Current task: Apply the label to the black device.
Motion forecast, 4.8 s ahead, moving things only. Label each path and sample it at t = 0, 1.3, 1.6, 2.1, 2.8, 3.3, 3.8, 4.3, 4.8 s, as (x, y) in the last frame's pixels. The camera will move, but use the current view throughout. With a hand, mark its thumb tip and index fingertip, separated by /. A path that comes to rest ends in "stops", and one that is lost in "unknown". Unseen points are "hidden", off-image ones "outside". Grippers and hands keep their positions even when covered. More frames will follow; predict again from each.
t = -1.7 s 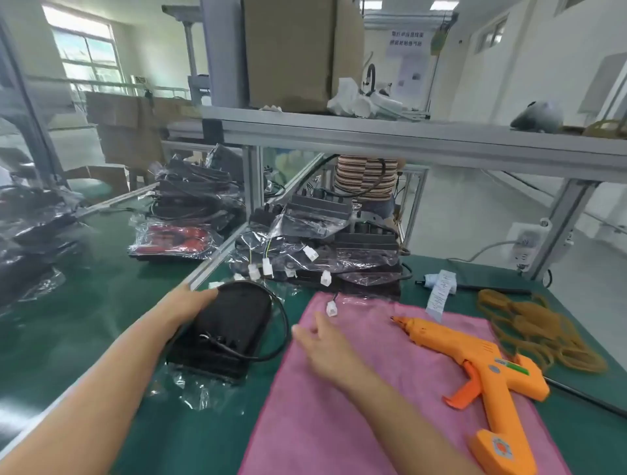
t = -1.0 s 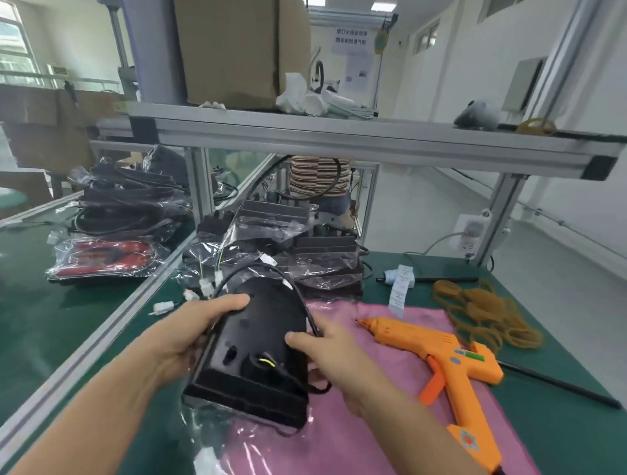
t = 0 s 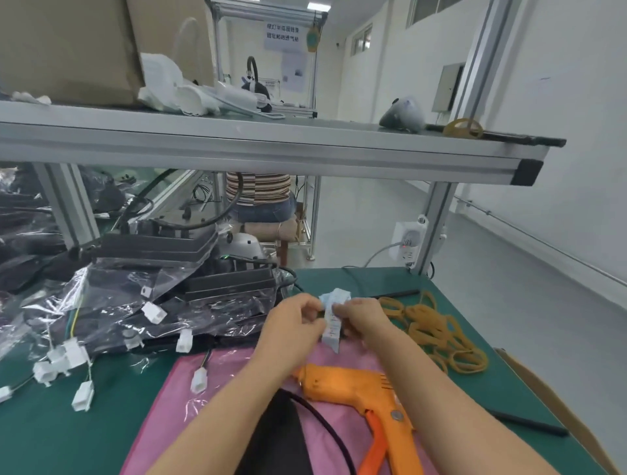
black device with cable: (277, 443) (277, 443) (277, 443) outside outside outside outside outside outside
rolled strip of white labels: (333, 313) (349, 321) (338, 319) (330, 323) stops
small white label: hidden (349, 309) (370, 308) (271, 423) (253, 425) stops
left hand: (321, 323)/(327, 310) (352, 322)/(339, 336) (322, 353)/(335, 337) (210, 444)/(209, 413) (239, 439)/(242, 398) (205, 402)/(211, 375) (247, 375)/(262, 339) (201, 402)/(200, 422) (221, 368)/(229, 358)
right hand: (333, 312)/(337, 315) (360, 316)/(358, 318) (375, 306)/(371, 315) (267, 412)/(276, 434) (250, 412)/(263, 400) (326, 415)/(354, 440) (314, 389)/(297, 386) (307, 424)/(289, 402) (285, 417)/(274, 399)

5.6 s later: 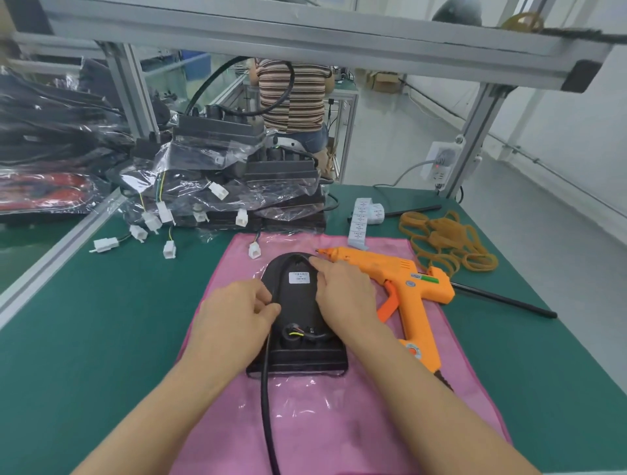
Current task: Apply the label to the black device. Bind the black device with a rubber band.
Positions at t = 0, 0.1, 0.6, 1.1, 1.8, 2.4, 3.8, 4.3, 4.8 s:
left hand: (275, 300)/(273, 305) (280, 304)/(273, 312) (287, 324)/(282, 316) (273, 329)/(326, 334) (343, 340)/(319, 351) (304, 344)/(318, 337) (321, 268)/(333, 234) (319, 259)/(328, 234) (330, 217)/(350, 216)
right hand: (321, 271)/(305, 251) (321, 271)/(307, 256) (298, 388)/(300, 404) outside/(287, 450) (351, 295)/(331, 277) (321, 309)/(315, 280) (454, 254)/(458, 258) (464, 247)/(461, 251) (346, 206)/(341, 218)

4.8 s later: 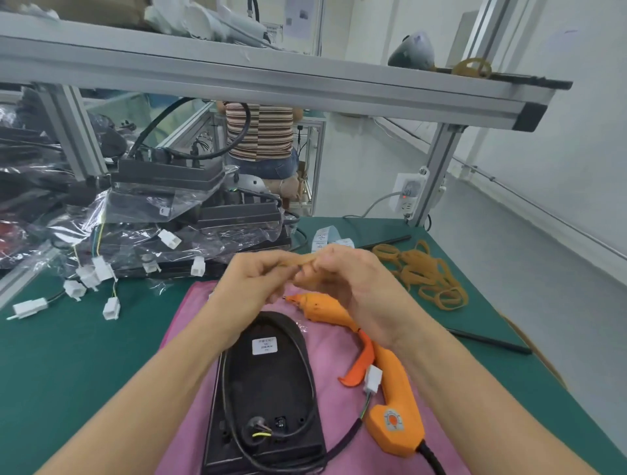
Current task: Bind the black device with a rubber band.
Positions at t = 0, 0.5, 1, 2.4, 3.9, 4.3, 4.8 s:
black device with cable: (265, 392) (265, 392) (264, 397) (268, 378) (268, 355) (272, 343) (275, 343)
tan rubber band: (302, 260) (302, 270) (294, 324) hidden (243, 314) (270, 299) (278, 307)
left hand: (294, 268)/(315, 268) (296, 262)/(311, 256) (258, 331)/(236, 352) (317, 271)/(295, 276) (255, 325)/(258, 281) (271, 339)/(264, 294) (265, 336)/(265, 292)
right hand: (309, 261)/(303, 276) (283, 303)/(308, 304) (266, 342)/(304, 342) (272, 315)/(275, 305) (267, 305)/(265, 264) (321, 295)/(314, 283) (328, 299)/(326, 300)

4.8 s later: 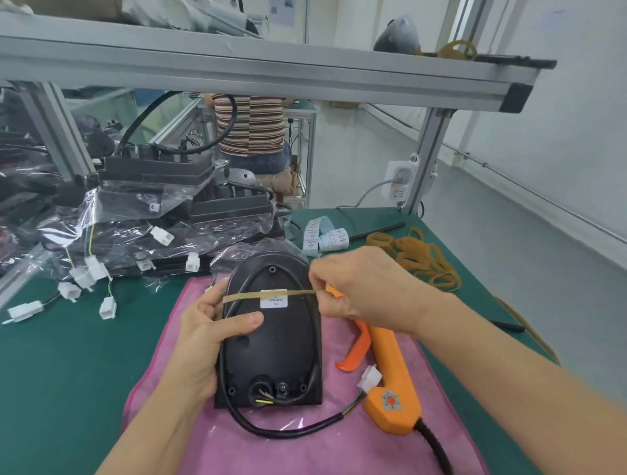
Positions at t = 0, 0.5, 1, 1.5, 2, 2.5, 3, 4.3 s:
black device with cable: (271, 331) (273, 330) (271, 337) (266, 342) (255, 345) (217, 349) (217, 349) (247, 343)
tan rubber band: (271, 294) (276, 308) (258, 297) stops
tan rubber band: hidden hidden hidden hidden (380, 224) (289, 280) (334, 305) (318, 341)
left hand: (262, 326)/(260, 283) (257, 324)/(260, 279) (262, 319)/(264, 298) (259, 319)/(254, 305) (246, 318)/(239, 313) (304, 319)/(303, 301) (337, 342)/(340, 342) (276, 391)/(277, 377)
right hand: (322, 287)/(321, 288) (333, 323)/(340, 325) (387, 251)/(383, 262) (397, 263)/(394, 265) (382, 224)/(379, 238) (288, 288)/(279, 297) (329, 320)/(305, 255) (287, 333)/(308, 362)

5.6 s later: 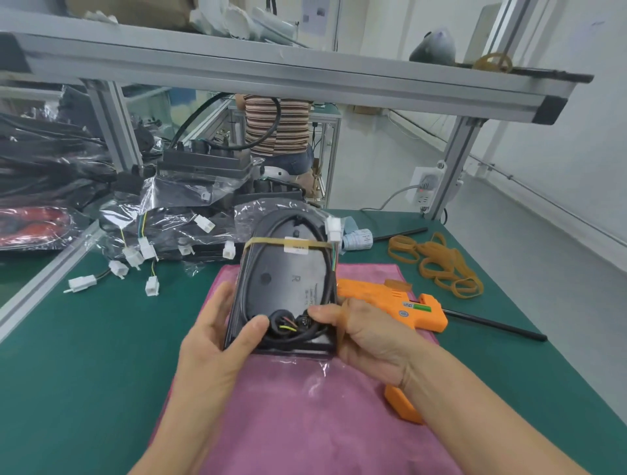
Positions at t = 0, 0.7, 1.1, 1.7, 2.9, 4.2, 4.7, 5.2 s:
black device with cable: (286, 286) (278, 279) (279, 286) (271, 279) (286, 299) (275, 325) (287, 298) (323, 261)
tan rubber band: (343, 325) (338, 327) (338, 307) (350, 311) (345, 339) (332, 315) (340, 328) (347, 305)
left hand: (266, 331)/(241, 275) (287, 345)/(264, 281) (284, 358)/(258, 292) (288, 349)/(264, 290) (257, 318)/(261, 284) (274, 356)/(268, 316) (260, 317)/(222, 260) (348, 336)/(341, 331)
right hand: (303, 316)/(283, 305) (295, 314)/(276, 303) (291, 288)/(301, 309) (312, 301)/(304, 286) (314, 311)/(289, 317) (295, 327)/(307, 304) (303, 321)/(292, 316) (316, 288)/(331, 310)

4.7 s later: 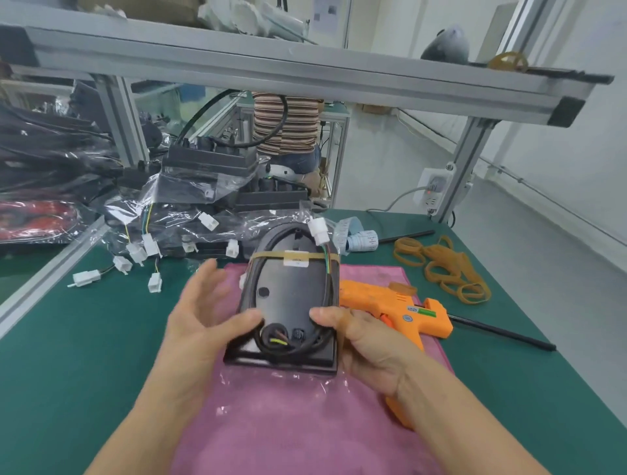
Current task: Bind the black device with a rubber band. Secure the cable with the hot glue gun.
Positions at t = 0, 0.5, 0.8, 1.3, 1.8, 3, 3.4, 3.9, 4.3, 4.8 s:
black device with cable: (289, 299) (328, 263) (331, 258) (327, 300) (322, 304) (277, 352) (287, 350) (300, 356) (298, 354) (267, 323)
tan rubber band: (343, 331) (350, 308) (351, 315) (325, 352) (305, 326) (292, 354) stops
orange hot glue gun: (402, 313) (402, 313) (402, 313) (402, 313) (402, 313) (402, 313) (402, 315) (403, 316) (399, 293) (428, 259)
left hand: (261, 318)/(224, 259) (351, 340)/(343, 335) (348, 355)/(339, 359) (269, 395)/(272, 386) (243, 392)/(246, 372) (253, 373)/(266, 335) (273, 364)/(276, 337) (302, 357)/(295, 342) (296, 368)/(280, 344) (260, 328)/(257, 313)
right hand: (305, 323)/(294, 317) (319, 290)/(334, 313) (322, 282)/(316, 294) (345, 319)/(332, 311) (351, 326)/(323, 325) (335, 328)/(343, 377) (394, 325)/(430, 346) (388, 342)/(416, 347) (386, 332)/(378, 326) (422, 315)/(395, 292)

